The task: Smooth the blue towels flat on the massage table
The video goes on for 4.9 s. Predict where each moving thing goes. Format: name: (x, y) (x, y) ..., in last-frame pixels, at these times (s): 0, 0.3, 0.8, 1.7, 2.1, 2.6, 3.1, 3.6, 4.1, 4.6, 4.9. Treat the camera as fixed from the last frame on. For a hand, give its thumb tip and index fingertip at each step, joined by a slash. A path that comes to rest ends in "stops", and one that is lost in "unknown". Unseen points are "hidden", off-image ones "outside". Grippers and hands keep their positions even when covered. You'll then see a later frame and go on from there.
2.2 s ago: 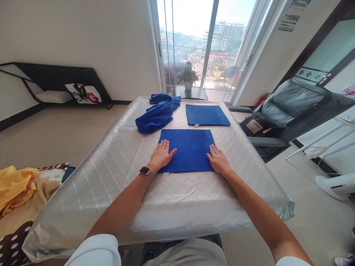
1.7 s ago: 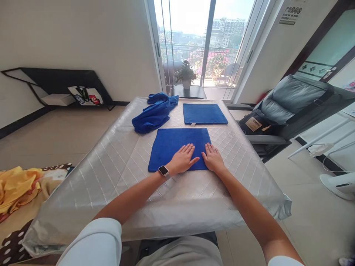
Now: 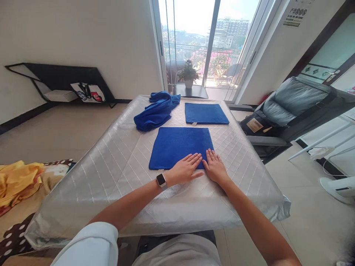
left hand: (203, 174)/(203, 159) (199, 170)/(197, 156) (164, 171)/(165, 158) (169, 168)/(163, 157) (206, 146)/(203, 139) (181, 145)/(176, 138) (169, 142)/(162, 136) (169, 143)/(162, 136) (169, 143)/(162, 137) (212, 143)/(209, 136) (204, 136)/(201, 132)
right hand: (203, 161)/(206, 151) (203, 161)/(206, 151) (203, 161)/(206, 151) (201, 145)/(204, 139) (202, 146)/(204, 139) (201, 145)/(205, 139) (202, 145)/(205, 139) (201, 136)/(204, 130) stops

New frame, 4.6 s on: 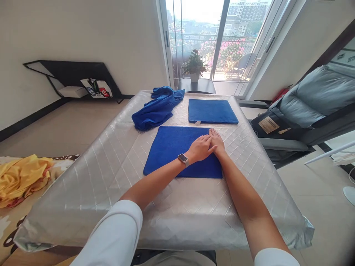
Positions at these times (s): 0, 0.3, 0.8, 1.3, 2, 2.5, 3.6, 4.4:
left hand: (216, 146)/(214, 138) (208, 138)/(205, 132) (173, 132)/(166, 126) unknown

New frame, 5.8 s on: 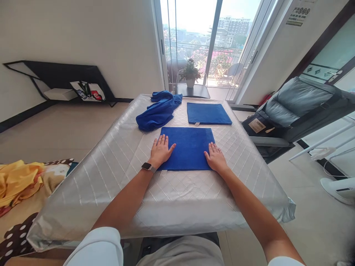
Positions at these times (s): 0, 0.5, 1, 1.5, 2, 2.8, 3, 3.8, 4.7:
left hand: (174, 144)/(166, 136) (212, 152)/(208, 143) (173, 158)/(169, 147) (173, 160)/(168, 148) (211, 163)/(209, 151) (173, 166)/(171, 154) (173, 166)/(171, 154) (173, 168)/(170, 155) (199, 148)/(196, 139)
right hand: (205, 153)/(209, 144) (207, 153)/(209, 145) (205, 152)/(209, 144) (207, 163)/(211, 154) (208, 164)/(211, 155) (208, 164)/(210, 154) (208, 163)/(211, 153) (204, 147)/(208, 141) (204, 147)/(208, 141)

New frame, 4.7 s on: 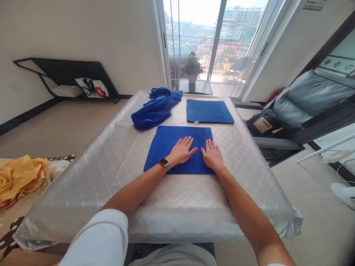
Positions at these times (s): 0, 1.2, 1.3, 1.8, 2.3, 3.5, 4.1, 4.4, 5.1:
left hand: (196, 149)/(194, 140) (172, 147)/(167, 138) (172, 147)/(167, 138) (182, 148)/(179, 137) (199, 139)/(194, 132) (168, 136)/(161, 129) (194, 135)/(189, 128) (208, 134)/(203, 129) (171, 131)/(165, 126)
right hand: (202, 149)/(207, 141) (203, 138)/(207, 132) (203, 138)/(208, 132) (203, 138)/(208, 132) (203, 139)/(207, 133) (201, 134)/(206, 128) stops

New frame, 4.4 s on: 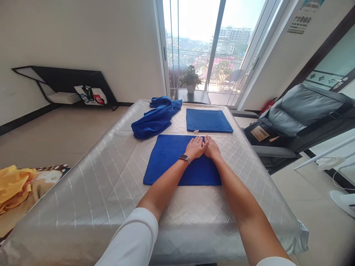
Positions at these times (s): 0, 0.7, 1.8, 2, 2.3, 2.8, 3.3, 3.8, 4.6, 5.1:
left hand: (208, 143)/(203, 138) (171, 140)/(165, 135) (205, 147)/(200, 139) (211, 151)/(207, 144) (190, 150)/(185, 142) (171, 151)/(164, 143) (171, 151)/(164, 143) (189, 159)/(185, 147) (175, 162)/(171, 151) (174, 163)/(169, 152)
right hand: (203, 143)/(205, 137) (202, 142)/(206, 136) (203, 151)/(206, 143) (204, 152)/(206, 143) (203, 150)/(206, 143) (203, 150)/(207, 143) (203, 156)/(207, 148) stops

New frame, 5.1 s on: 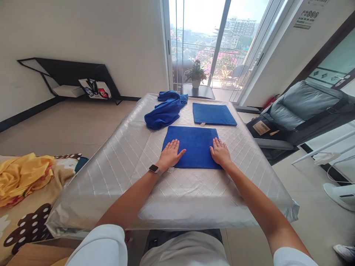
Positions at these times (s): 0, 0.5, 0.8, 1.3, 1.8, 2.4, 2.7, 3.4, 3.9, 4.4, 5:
left hand: (185, 150)/(180, 141) (184, 150)/(178, 141) (175, 144)/(166, 138) (218, 166)/(215, 153) (177, 166)/(176, 155) (179, 167)/(179, 156) (189, 163)/(189, 154) (196, 146)/(192, 138) (178, 140)/(171, 134) (179, 141)/(171, 134) (186, 137)/(179, 131)
right hand: (211, 147)/(214, 140) (212, 159)/(215, 150) (211, 158)/(214, 150) (212, 160)/(214, 151) (211, 159)/(214, 150) (209, 147)/(213, 140) (210, 146)/(214, 140) (210, 146)/(213, 140) (211, 146)/(214, 140) (209, 134)/(212, 129) (209, 134)/(212, 129)

